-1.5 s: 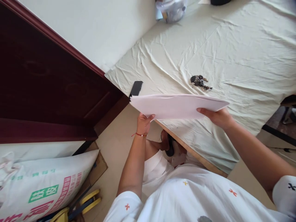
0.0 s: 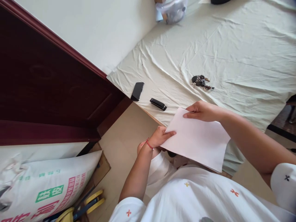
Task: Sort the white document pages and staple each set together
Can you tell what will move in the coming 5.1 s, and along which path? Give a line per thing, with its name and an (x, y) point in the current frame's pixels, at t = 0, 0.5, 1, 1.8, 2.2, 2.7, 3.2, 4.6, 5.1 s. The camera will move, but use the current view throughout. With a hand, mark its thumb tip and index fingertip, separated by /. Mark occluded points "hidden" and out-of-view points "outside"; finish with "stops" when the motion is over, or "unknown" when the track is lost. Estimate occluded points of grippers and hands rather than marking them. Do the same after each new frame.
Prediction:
stack of white document pages: (196, 138) (198, 133) (195, 129) (194, 119) (193, 116) (193, 115) (193, 116) (200, 131) (199, 130)
black stapler: (158, 104) (158, 104) (158, 104) (158, 104) (158, 104) (157, 103) (157, 103) (157, 98) (157, 98)
left hand: (177, 133)/(171, 138) (166, 125)/(165, 132) (166, 117)/(165, 124) (162, 111)/(163, 114) (162, 109)/(163, 112) (161, 107)/(164, 103) (159, 108)/(164, 105) (142, 93)/(132, 90) (141, 93)/(134, 89)
right hand: (183, 119)/(187, 119) (188, 108)/(189, 110) (187, 100)/(189, 104) (186, 92)/(186, 94) (185, 89)/(185, 92) (185, 88)/(185, 92) (185, 89)/(186, 92) (195, 101)/(200, 104) (195, 101)/(201, 104)

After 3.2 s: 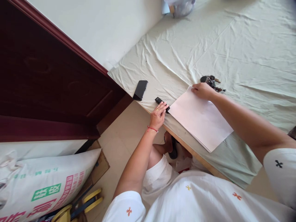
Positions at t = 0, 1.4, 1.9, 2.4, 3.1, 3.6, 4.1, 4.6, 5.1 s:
stack of white document pages: (200, 119) (208, 137) (208, 136) (209, 132) (195, 122) (194, 122) (195, 122) stops
left hand: (164, 110)/(169, 106) (145, 92)/(135, 88) (144, 92)/(136, 87) (150, 105)/(145, 101) (177, 127)/(177, 124) (179, 126)/(178, 126) unknown
right hand: (193, 89)/(193, 93) (204, 104)/(210, 107) (204, 104)/(210, 107) (204, 101)/(211, 106) (203, 94)/(204, 98) (203, 102)/(204, 100) (202, 101)/(200, 100) (206, 97)/(205, 97) unknown

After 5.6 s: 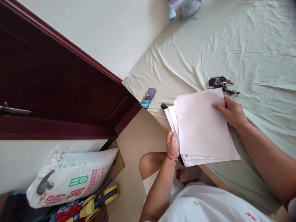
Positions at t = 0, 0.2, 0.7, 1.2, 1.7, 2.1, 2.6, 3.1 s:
stack of white document pages: (203, 126) (203, 129) (206, 122) (211, 124) (214, 124) (213, 124) (213, 125) (210, 127)
left hand: (176, 131)/(178, 129) (177, 130)/(177, 128) (175, 130)/(173, 130) (177, 131)/(170, 130) (179, 131)/(172, 131) (180, 131)/(177, 129) (181, 131)/(176, 129) (178, 131)/(174, 128)
right hand: (212, 106)/(215, 104) (211, 108)/(211, 104) (217, 104)/(220, 99) (223, 102)/(227, 97) (224, 101)/(229, 97) (224, 101)/(229, 97) (223, 102)/(227, 95) (217, 105)/(218, 99)

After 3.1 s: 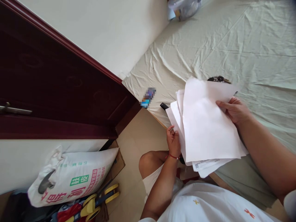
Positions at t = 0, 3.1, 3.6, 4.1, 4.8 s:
stack of white document pages: (208, 125) (200, 126) (199, 126) (202, 120) (201, 129)
right hand: (215, 103)/(216, 98) (209, 106)/(208, 105) unknown

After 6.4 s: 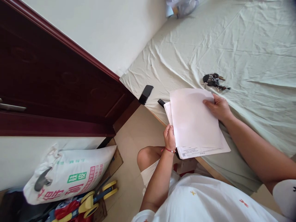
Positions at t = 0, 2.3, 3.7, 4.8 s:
stack of white document pages: (195, 122) (197, 123) (199, 114) (194, 125)

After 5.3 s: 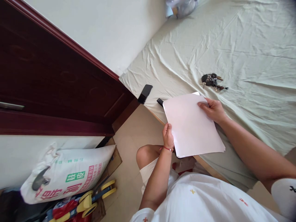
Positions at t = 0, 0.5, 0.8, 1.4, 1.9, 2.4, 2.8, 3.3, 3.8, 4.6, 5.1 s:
stack of white document pages: (192, 125) (191, 124) (191, 124) (194, 124) (201, 132) (201, 132) (200, 132) (203, 133) stops
left hand: (171, 123)/(173, 124) (171, 123)/(173, 124) (170, 123)/(173, 125) (171, 125)/(171, 125) (165, 115)/(167, 114) (170, 113)/(171, 112) (168, 113)/(170, 112) (170, 113)/(172, 112) (170, 113)/(168, 109) (165, 114)/(166, 114) (164, 114)/(166, 115)
right hand: (198, 104)/(200, 107) (200, 102)/(201, 94) (199, 104)/(201, 94) (200, 100)/(198, 99) (197, 108)/(199, 109) unknown

